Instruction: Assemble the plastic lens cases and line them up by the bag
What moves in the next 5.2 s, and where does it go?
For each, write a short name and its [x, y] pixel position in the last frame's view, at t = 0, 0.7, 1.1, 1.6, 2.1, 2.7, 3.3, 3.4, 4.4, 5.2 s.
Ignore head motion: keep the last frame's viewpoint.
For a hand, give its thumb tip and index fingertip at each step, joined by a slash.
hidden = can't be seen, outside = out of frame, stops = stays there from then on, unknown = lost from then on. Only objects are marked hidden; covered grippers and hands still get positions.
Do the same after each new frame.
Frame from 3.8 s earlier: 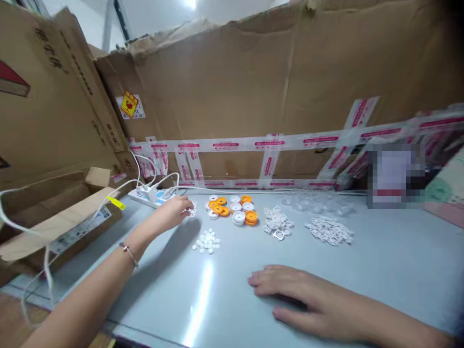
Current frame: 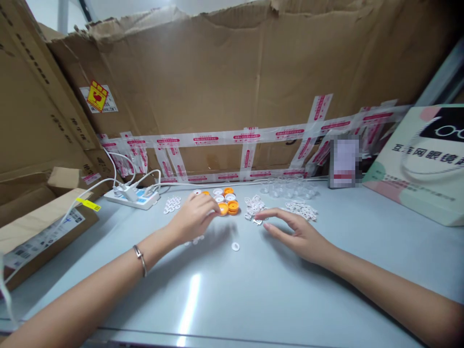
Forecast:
orange round case half: [223, 208] [231, 227] [235, 231] [235, 234] [235, 240] [235, 239] [234, 239] [235, 240] stops
small white ring hub: [236, 246] hidden hidden [234, 231] [233, 237] [233, 237] [233, 236] [233, 237] hidden hidden
tiny white ring insert: hidden hidden hidden hidden hidden hidden [222, 225] [226, 228] hidden [233, 232]
left hand: [215, 212]/[217, 215] [224, 224]/[225, 228] [226, 226]/[230, 230] [201, 211]/[206, 213] [165, 219]/[166, 222] [169, 220]/[171, 222] [219, 221]/[218, 223] [224, 224]/[223, 227] [229, 229]/[232, 233] [229, 230]/[234, 232]
right hand: [265, 224]/[256, 220] [230, 235]/[234, 227] [234, 236]/[230, 223] [234, 234]/[231, 228] [234, 241]/[229, 229] [233, 236]/[229, 228] [233, 242]/[230, 226] [233, 243]/[229, 226] [234, 243]/[234, 229] [233, 243]/[234, 229]

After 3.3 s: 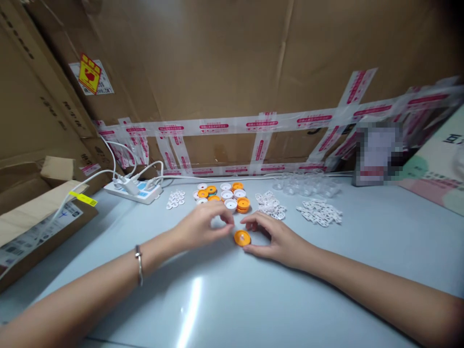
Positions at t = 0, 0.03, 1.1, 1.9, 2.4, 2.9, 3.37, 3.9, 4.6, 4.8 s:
tiny white ring insert: [233, 227] [238, 230] hidden [245, 234] stops
left hand: [229, 222]/[228, 225] [235, 226]/[234, 229] [240, 231]/[243, 235] [240, 231]/[246, 234] [231, 243]/[243, 238] [233, 245]/[245, 234] stops
right hand: [246, 247]/[241, 227] [245, 248]/[241, 228] [246, 247]/[245, 231] [245, 247]/[246, 231] [245, 246]/[244, 234] [246, 243]/[243, 237] [247, 241]/[242, 237] [246, 241]/[241, 237] [245, 241]/[242, 244] [245, 240]/[242, 243]

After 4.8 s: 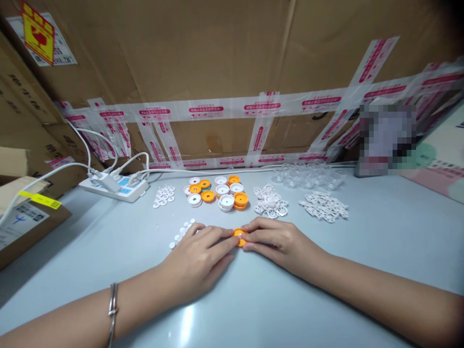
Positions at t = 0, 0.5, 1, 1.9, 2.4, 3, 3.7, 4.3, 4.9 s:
small white disc: hidden hidden hidden hidden hidden hidden hidden [212, 236] [246, 239]
left hand: [229, 254]/[245, 242] [207, 223]/[218, 219] [201, 230]/[208, 235] [229, 232]/[230, 236] [234, 238]/[236, 240] [216, 223]/[222, 231] [201, 236]/[210, 240] [207, 236]/[210, 241] [241, 241]/[244, 243]
right hand: [244, 245]/[240, 248] [245, 242]/[239, 244] [245, 243]/[239, 241] [245, 243]/[238, 238] [245, 243]/[239, 240] [244, 243]/[239, 241] [246, 245]/[231, 243] [246, 246]/[237, 236] [252, 243]/[242, 244]

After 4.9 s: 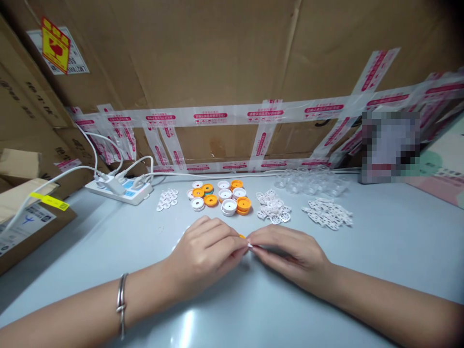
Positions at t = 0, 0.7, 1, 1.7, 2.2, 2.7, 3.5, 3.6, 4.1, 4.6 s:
tiny white ring insert: [240, 242] [240, 243] [239, 243] [240, 243] [240, 243] [240, 243] [245, 237] [247, 234] [248, 235] [246, 231]
small white disc: [236, 246] [235, 245] [235, 245] [235, 245] [236, 245] [235, 245] [239, 240] [243, 237] stops
small white disc: [249, 245] [246, 238] [244, 242] [243, 243] [244, 243] [244, 244] [249, 237] [251, 234] [252, 235] [251, 230]
left hand: [244, 247]/[247, 248] [242, 252]/[240, 240] [241, 254]/[240, 242] [242, 255]/[242, 240] [241, 255]/[242, 240] [241, 254]/[242, 240] [241, 246]/[238, 232] [236, 235]/[234, 225] [228, 211]/[230, 210] [233, 210]/[228, 208]
right hand: [255, 249]/[245, 250] [255, 241]/[248, 243] [255, 246]/[245, 247] [256, 250]/[245, 249] [256, 249]/[246, 250] [256, 249]/[247, 250] [245, 253]/[241, 230] [245, 251]/[241, 228] [247, 252]/[242, 228] [247, 244]/[238, 221]

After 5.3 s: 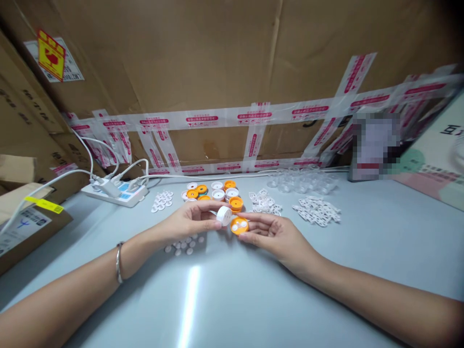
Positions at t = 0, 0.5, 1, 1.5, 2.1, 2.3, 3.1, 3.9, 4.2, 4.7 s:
orange round case half: [239, 226] [239, 229] [240, 232] [241, 231] [240, 233] [240, 233] [240, 233] [241, 236] [241, 236] [241, 232]
white round case half: [224, 216] [227, 224] [232, 229] stops
left hand: [223, 226]/[233, 210] [226, 234]/[238, 219] [231, 236]/[243, 226] [234, 236]/[241, 230] [234, 235]/[240, 235] [233, 237]/[242, 236] [235, 237]/[238, 239] [237, 241]/[235, 244] [238, 243]/[235, 242] [237, 238]/[237, 236]
right hand: [238, 237]/[235, 216] [237, 241]/[235, 221] [236, 244]/[230, 225] [236, 244]/[238, 229] [237, 243]/[238, 234] [237, 244]/[239, 234] [237, 243]/[235, 234] [236, 245]/[234, 236] [236, 248]/[235, 233] [236, 243]/[234, 232]

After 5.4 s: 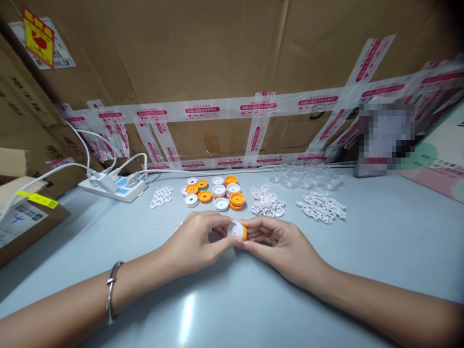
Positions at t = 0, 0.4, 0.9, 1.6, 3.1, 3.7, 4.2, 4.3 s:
white round case half: [236, 230] [230, 219] [232, 220] [236, 225] [237, 230] stops
left hand: [239, 239]/[238, 241] [235, 225]/[232, 226] [234, 224]/[238, 214] [236, 231]/[242, 222] [235, 236]/[241, 229] [243, 236]/[233, 242] [237, 241]/[238, 228] [237, 240]/[238, 231]
right hand: [239, 245]/[235, 233] [240, 241]/[242, 225] [241, 241]/[246, 223] [240, 244]/[243, 229] [240, 244]/[238, 233] [237, 242]/[234, 232] [242, 238]/[236, 228] [241, 239]/[236, 229]

